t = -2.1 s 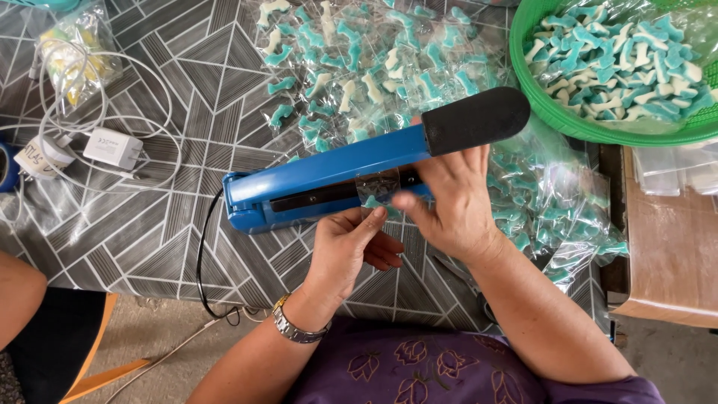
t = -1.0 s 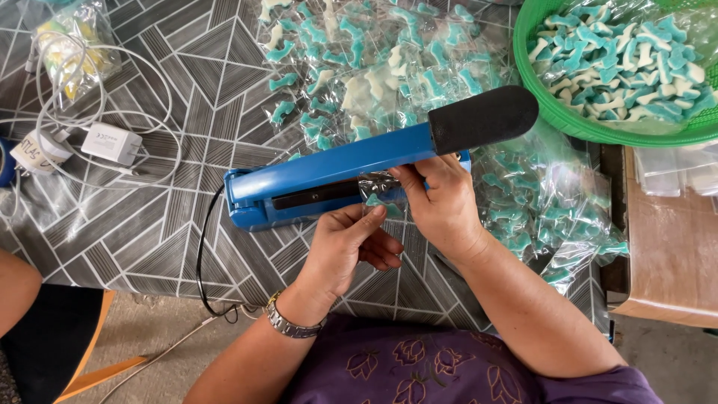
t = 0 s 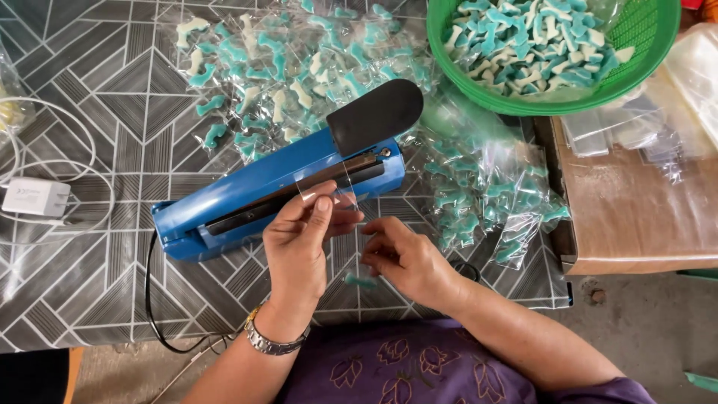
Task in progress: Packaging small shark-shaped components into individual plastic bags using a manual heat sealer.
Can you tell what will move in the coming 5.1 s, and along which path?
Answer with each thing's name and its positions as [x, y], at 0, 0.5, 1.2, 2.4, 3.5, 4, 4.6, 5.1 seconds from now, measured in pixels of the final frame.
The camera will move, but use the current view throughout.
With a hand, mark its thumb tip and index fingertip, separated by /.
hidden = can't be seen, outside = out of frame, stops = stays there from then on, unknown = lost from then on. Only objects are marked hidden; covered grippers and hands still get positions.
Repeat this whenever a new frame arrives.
clear plastic bag sleeve: [328, 193] [352, 202] [362, 230] [372, 222] [367, 218] [367, 215] stops
teal and white shark gummy: hidden hidden [458, 156] [394, 202] [382, 201] [393, 194] [396, 184] [387, 188]
left hand: [326, 200]/[335, 185] [364, 222]/[367, 213] [373, 230]/[380, 226] [367, 231]/[378, 212] [371, 230]/[381, 244] [368, 228]/[378, 206] [365, 233]/[378, 207] [365, 228]/[380, 213]
right hand: [366, 259]/[363, 230] [503, 20]/[505, 8] [465, 157]/[478, 143] [405, 205]/[412, 205] [390, 203]/[398, 202] [403, 194]/[409, 196] [407, 181]/[410, 181] [396, 183]/[404, 184]

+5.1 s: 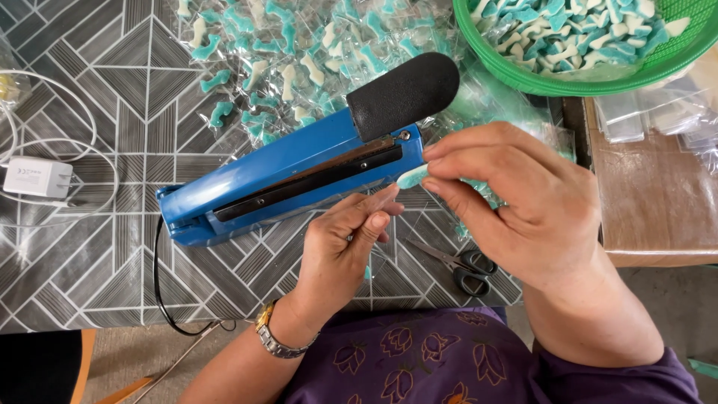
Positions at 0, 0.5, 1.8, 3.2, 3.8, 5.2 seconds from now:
clear plastic bag sleeve: [384, 200] [381, 203] [372, 207] [370, 191] [337, 199] [358, 242]
teal and white shark gummy: [414, 176] [394, 191] [378, 202] [383, 236] stops
left hand: [384, 218]/[399, 201] [381, 215]/[400, 218] [381, 220]/[398, 209] [378, 234]/[376, 220] [355, 227]/[357, 228] [367, 241]/[359, 234]
right hand: [425, 170]/[435, 173] [411, 198]/[408, 195] [389, 197]/[390, 191] [391, 211]/[384, 181] [378, 217]/[377, 221] [374, 253]/[375, 240]

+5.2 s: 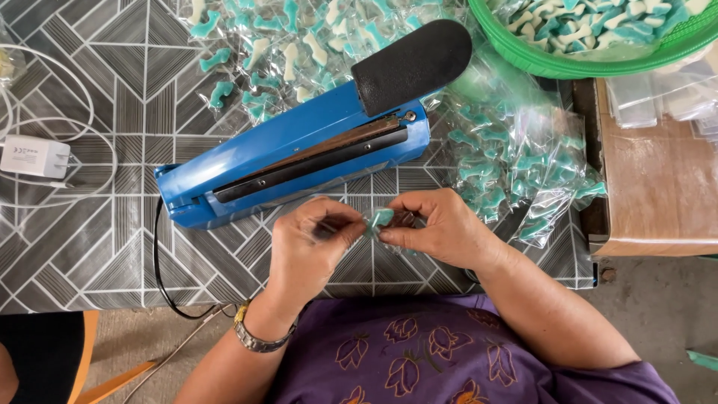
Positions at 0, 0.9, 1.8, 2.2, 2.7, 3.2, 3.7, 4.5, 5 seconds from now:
blue heat sealer with black-handled lever: [301, 140] [301, 140] [301, 140] [301, 140] [301, 140] [305, 151] [305, 156] stops
clear plastic bag sleeve: [361, 226] [357, 233] [359, 180] [336, 167] [330, 165] [338, 170] [341, 173] [344, 180] [343, 179]
teal and white shark gummy: [381, 219] [359, 247] [369, 213] [336, 170] [330, 166] [335, 166] stops
left hand: [370, 225]/[362, 218] [356, 231]/[345, 177] [355, 216]/[354, 197] [355, 197]/[361, 192] [333, 190]/[355, 182] [332, 186]/[360, 187] [334, 185]/[362, 186] [358, 203]/[363, 186] [357, 200]/[364, 181]
right hand: [377, 237]/[378, 224] [361, 248]/[371, 244] [387, 192]/[406, 183] [360, 168]/[362, 158] [345, 223]/[343, 191] [330, 39]/outside [350, 58]/[355, 25] [351, 59]/[361, 55] [347, 62]/[367, 81]

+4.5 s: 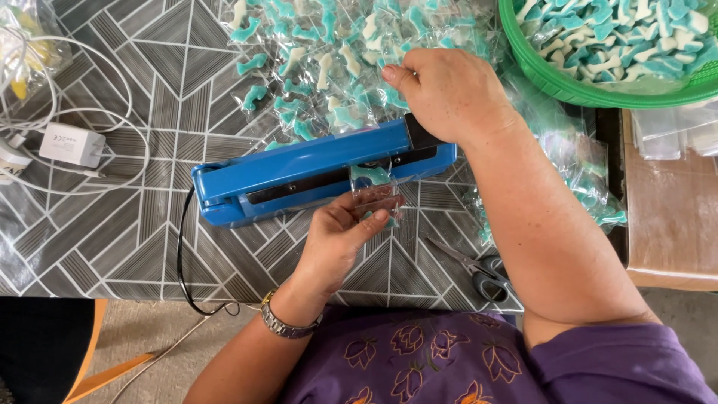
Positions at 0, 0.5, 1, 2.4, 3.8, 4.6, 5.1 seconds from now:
left hand: [386, 213]/[390, 197] [386, 210]/[392, 192] [386, 208]/[396, 196] [378, 205]/[386, 191] [382, 205]/[384, 195] [382, 198]/[385, 190] [380, 193]/[380, 173]
right hand: [390, 74]/[398, 70] [386, 76]/[402, 95] [386, 73]/[408, 104] [425, 64]/[429, 75] [353, 225]/[344, 156] [437, 193]/[420, 143] [458, 194]/[437, 151]

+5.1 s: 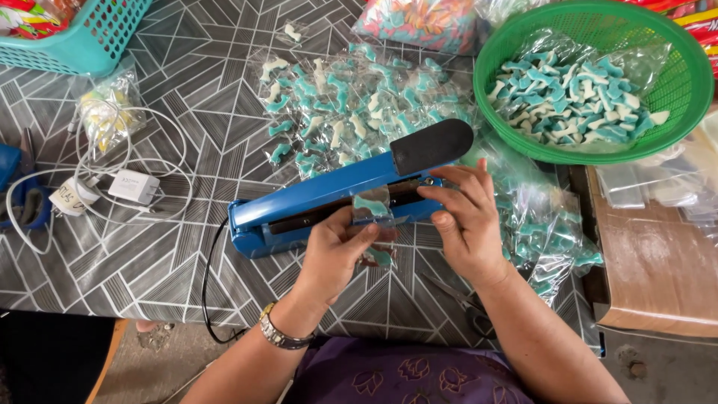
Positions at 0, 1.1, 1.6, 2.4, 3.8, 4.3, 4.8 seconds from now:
teal and white shark gummy: [371, 206] [368, 221] stops
left hand: [377, 223]/[378, 209] [376, 242]/[375, 226] [379, 241]/[376, 222] [373, 217]/[380, 217] [371, 222]/[379, 211] [376, 224]/[382, 211] [378, 221]/[377, 227]
right hand: [435, 218]/[420, 188] [371, 119]/[397, 130] [376, 124]/[398, 149] [376, 127]/[394, 147] [380, 116]/[410, 142] [413, 189]/[416, 157] [366, 242]/[371, 191]

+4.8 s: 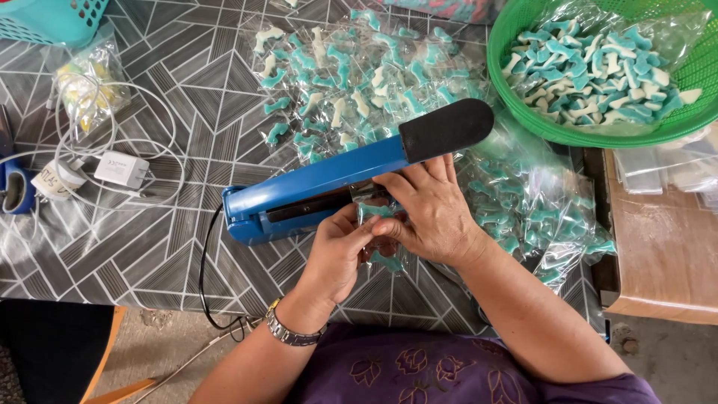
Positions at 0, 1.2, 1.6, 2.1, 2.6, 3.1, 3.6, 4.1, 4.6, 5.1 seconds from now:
clear plastic bag sleeve: [374, 206] [376, 204] [378, 203] [386, 195] [383, 197] [401, 212] [394, 214] [414, 222] stops
teal and white shark gummy: [376, 210] [375, 202] [384, 202] [401, 217] [408, 246] [403, 251] stops
teal and white shark gummy: hidden hidden hidden hidden hidden hidden hidden [451, 211] [452, 214] [427, 213]
left hand: [387, 214]/[385, 220] [386, 210]/[392, 197] [390, 207]/[392, 193] [397, 238]/[386, 185] [377, 198]/[390, 188] [392, 216]/[399, 208] [392, 222]/[393, 214] [416, 231]/[415, 217] [416, 233]/[416, 221] [416, 238]/[418, 215]
right hand: [373, 235]/[378, 180] [469, 201]/[424, 180] [456, 206]/[422, 184] [415, 209]/[408, 202] [401, 240]/[398, 244] [588, 67]/[587, 69] [578, 85]/[595, 83] [465, 220]/[466, 210] [464, 213]/[472, 215] [433, 221]/[438, 214]

